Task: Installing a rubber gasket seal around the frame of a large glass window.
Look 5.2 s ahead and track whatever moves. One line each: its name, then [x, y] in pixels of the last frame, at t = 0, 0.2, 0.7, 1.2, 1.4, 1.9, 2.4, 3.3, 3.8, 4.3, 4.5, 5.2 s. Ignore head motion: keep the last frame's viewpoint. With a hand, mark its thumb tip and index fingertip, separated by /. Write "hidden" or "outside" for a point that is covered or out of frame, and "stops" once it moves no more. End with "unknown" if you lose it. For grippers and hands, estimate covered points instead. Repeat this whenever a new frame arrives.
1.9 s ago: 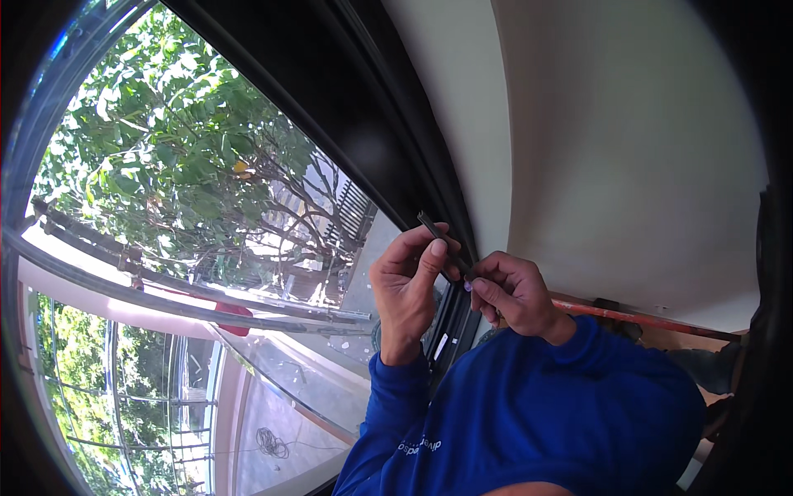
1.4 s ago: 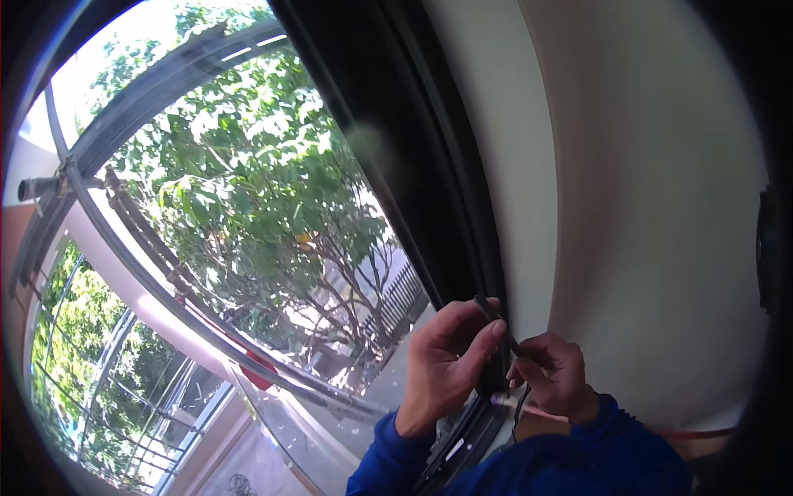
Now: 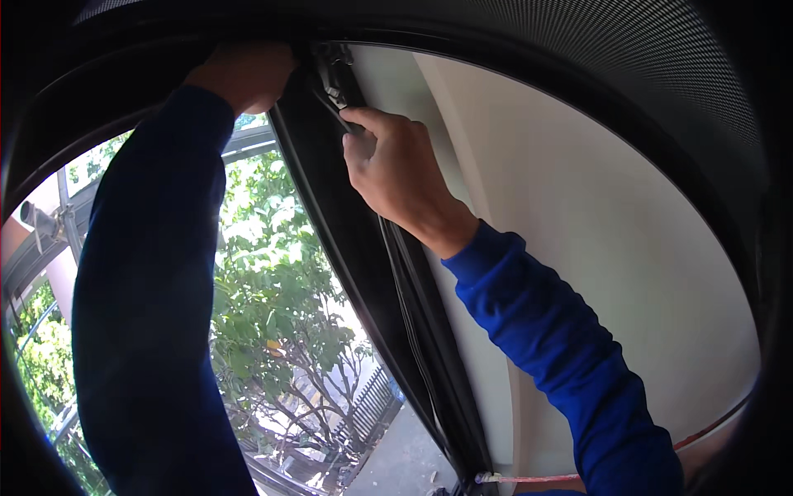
black rubber gasket strip: [394, 254] [400, 253] [384, 255] [389, 256] [387, 256] [387, 258] [393, 257] [381, 256] [375, 254] [370, 253] [357, 250] [350, 238]
left hand: [257, 71]/[288, 58] [258, 72]/[282, 59] [260, 71]/[277, 56] [259, 63]/[285, 50] [257, 65]/[284, 53] [274, 61]/[292, 52] [282, 67]/[295, 55] [285, 60]/[293, 53] [284, 61]/[288, 56] [281, 64]/[285, 58] [284, 66]/[286, 57] [277, 72]/[283, 57]
right hand: [351, 132]/[350, 116] [351, 126]/[351, 106] [337, 117]/[337, 103] [335, 118]/[335, 103] [335, 118]/[334, 103] [334, 116]/[332, 105] [342, 113]/[340, 106] [335, 119]/[337, 110] [330, 122]/[337, 122] [317, 110]/[324, 98] [308, 105]/[312, 96] [302, 104]/[305, 93]

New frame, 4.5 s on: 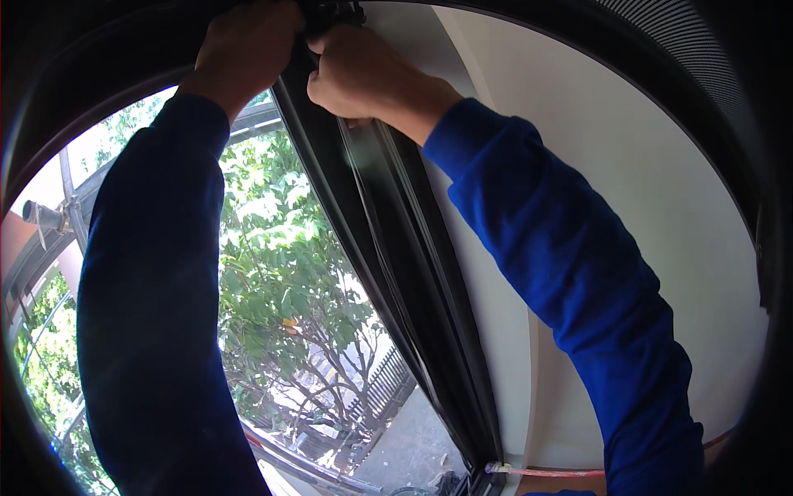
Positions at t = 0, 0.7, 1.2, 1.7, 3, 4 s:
black rubber gasket strip: [375, 236] [368, 222] [358, 227] [382, 229] [376, 216] hidden
right hand: [317, 74]/[323, 64] [311, 73]/[314, 61] [304, 85]/[314, 78] [316, 65]/[323, 63] [318, 69]/[320, 64] unknown

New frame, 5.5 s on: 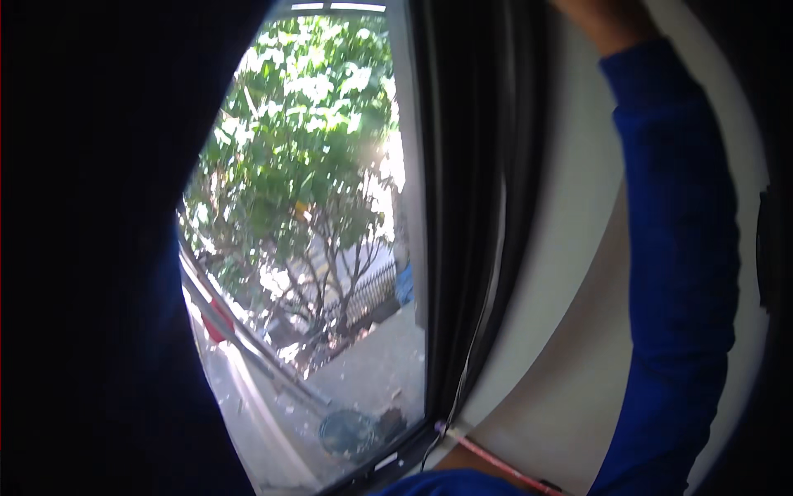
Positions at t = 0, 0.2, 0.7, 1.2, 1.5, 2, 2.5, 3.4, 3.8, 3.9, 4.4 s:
black rubber gasket strip: [501, 223] [461, 173] [475, 270] outside outside outside outside outside outside outside outside

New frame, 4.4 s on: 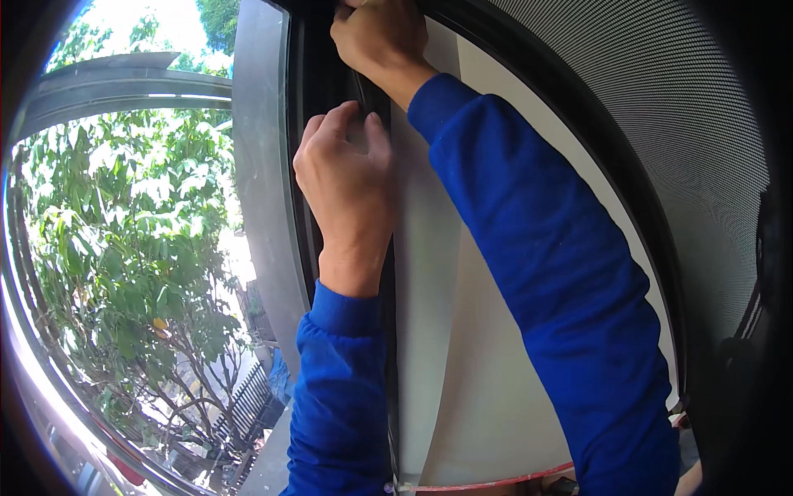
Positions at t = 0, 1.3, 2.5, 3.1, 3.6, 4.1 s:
black rubber gasket strip: [363, 99] [333, 94] [330, 100] [357, 247] [336, 260] [325, 245]
left hand: [370, 116]/[354, 105] [330, 119]/[324, 109] [343, 121]/[334, 112] [317, 104]/[312, 96] [309, 3]/[276, 15] [298, 24]/[267, 34]
right hand: [343, 4]/[350, 2] [341, 2]/[347, 8] [350, 13]/[359, 12] [347, 90]/[350, 77] [334, 93]/[339, 79] [306, 103]/[316, 106]

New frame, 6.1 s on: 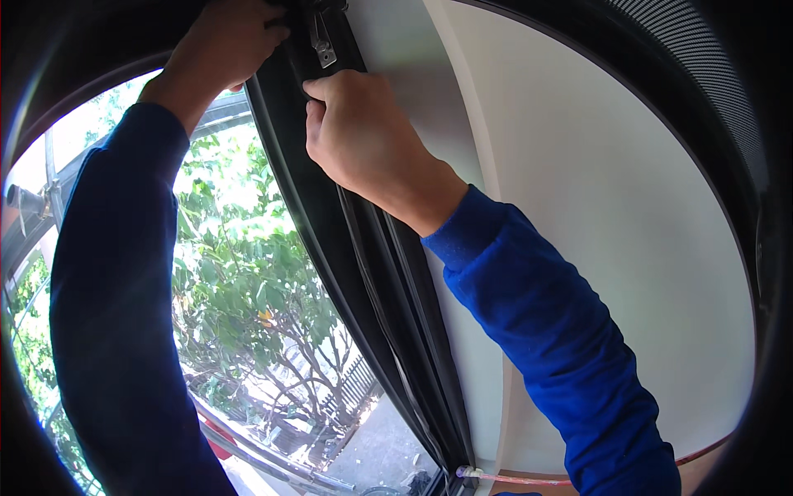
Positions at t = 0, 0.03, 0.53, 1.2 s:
left hand: [284, 24]/[282, 11] [282, 23]/[279, 8] [270, 32]/[266, 31] [279, 36]/[265, 13]
right hand: [316, 108]/[320, 101] [317, 109]/[320, 102] [313, 107]/[319, 110] [317, 125]/[311, 111]

